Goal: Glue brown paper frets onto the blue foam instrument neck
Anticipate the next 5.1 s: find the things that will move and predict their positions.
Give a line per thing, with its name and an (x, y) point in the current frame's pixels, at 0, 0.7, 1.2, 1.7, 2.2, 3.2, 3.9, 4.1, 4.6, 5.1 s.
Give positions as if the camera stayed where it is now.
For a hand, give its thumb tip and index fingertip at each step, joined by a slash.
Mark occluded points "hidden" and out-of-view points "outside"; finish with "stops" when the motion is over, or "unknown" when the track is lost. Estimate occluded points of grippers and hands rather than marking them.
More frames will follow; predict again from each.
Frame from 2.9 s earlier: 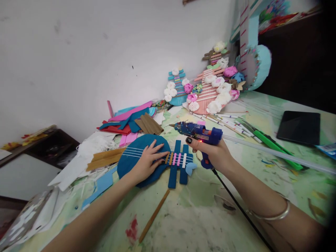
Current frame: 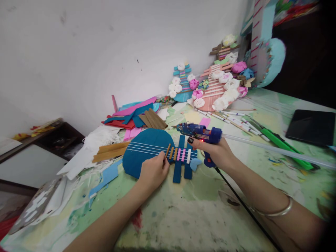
blue hot glue gun: (202, 134) (215, 129) outside outside stops
long brown paper strip: (167, 152) (165, 153) (163, 151) (164, 151) (153, 150) (145, 150) (155, 153) (161, 155) (163, 155) (156, 161)
gold-handled scissors: hidden (205, 148) (205, 148) (205, 148) (204, 144) (212, 134) (168, 172) (170, 174) (173, 173) (174, 171)
left hand: (166, 160)/(164, 163) (165, 160)/(165, 161) (165, 160)/(166, 158) (166, 160)/(166, 158) (158, 153)/(158, 156) (151, 150)/(152, 150) (159, 155)/(160, 156) (164, 159)/(165, 159) (164, 159)/(165, 159) (162, 157)/(164, 157)
right hand: (189, 140)/(188, 140) (214, 137)/(220, 132) outside (287, 174)/(297, 174) (208, 145)/(213, 141) (212, 134)/(213, 133) (165, 176)/(176, 172) (164, 176)/(173, 171) (166, 174)/(176, 172) (167, 175)/(178, 174)

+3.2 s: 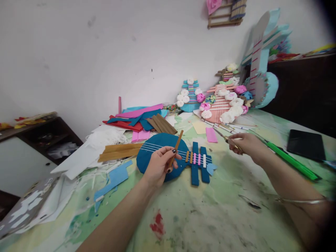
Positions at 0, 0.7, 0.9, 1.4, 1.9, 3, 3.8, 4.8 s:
long brown paper strip: (175, 150) (183, 153) (189, 155) (189, 156) (179, 162) (178, 148) (184, 139) hidden
gold-handled scissors: (230, 142) (206, 171) (205, 173) (206, 173) (205, 172) (218, 149) (225, 152) (225, 152)
left hand: (177, 151)/(175, 151) (187, 156)/(184, 157) (191, 160)/(188, 161) (191, 160)/(188, 162) (188, 159)/(186, 159) (176, 151)/(177, 153) (175, 157)/(177, 159) (178, 156)/(184, 147)
right hand: (227, 142)/(226, 142) (197, 176)/(201, 175) (194, 176)/(196, 174) (193, 175)/(197, 176) (192, 177)/(199, 178) (223, 150)/(222, 147) (206, 154)/(207, 158) (194, 188)/(195, 187)

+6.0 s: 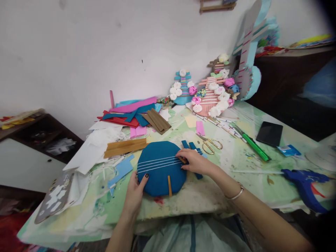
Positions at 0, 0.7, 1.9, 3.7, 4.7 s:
blue hot glue gun: (306, 182) (306, 182) (306, 182) hidden (192, 155)
short brown paper fret: hidden (178, 171) (178, 185) (174, 166) (178, 171)
left hand: (148, 172)/(144, 166) (165, 172)/(165, 168) (182, 179)/(182, 183) (177, 164)/(176, 161) (181, 181)/(178, 161)
right hand: (183, 168)/(176, 159) (180, 181)/(180, 152) (182, 196)/(181, 166) unknown

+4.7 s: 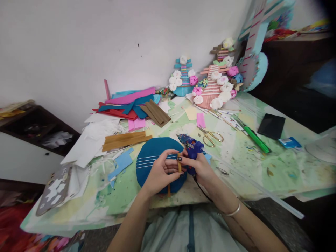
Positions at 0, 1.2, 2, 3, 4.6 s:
blue hot glue gun: (193, 148) (213, 174) (210, 174) (208, 177) hidden
short brown paper fret: (180, 164) (176, 163) (178, 165) (176, 162) (172, 160)
left hand: (183, 174)/(179, 154) (180, 173)/(174, 153) (181, 175)/(176, 155) (180, 174)/(173, 153) (176, 170)/(168, 151)
right hand: (181, 158)/(186, 157) (200, 180)/(198, 183) (197, 180)/(200, 183) (197, 183)/(202, 189) unknown

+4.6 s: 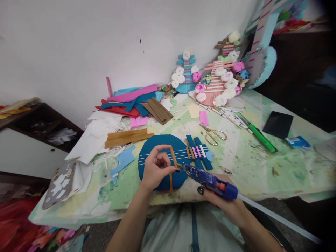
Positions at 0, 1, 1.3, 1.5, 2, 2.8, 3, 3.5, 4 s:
blue hot glue gun: hidden (213, 183) (213, 175) (214, 172) (214, 174) (213, 179) (213, 180) (215, 183) (216, 183)
short brown paper fret: (174, 157) (175, 162) (178, 168) (179, 170) (178, 168) stops
left hand: (178, 168)/(170, 148) (179, 174)/(173, 151) (181, 181)/(177, 154) (182, 184)/(179, 155) (181, 183)/(178, 155) (182, 181)/(179, 155) stops

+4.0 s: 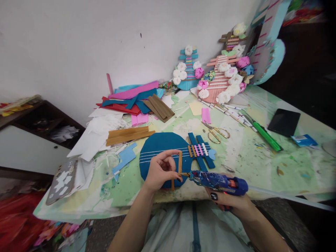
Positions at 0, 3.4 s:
short brown paper fret: (180, 164) (184, 152)
left hand: (183, 177)/(179, 152) (184, 160)/(183, 149)

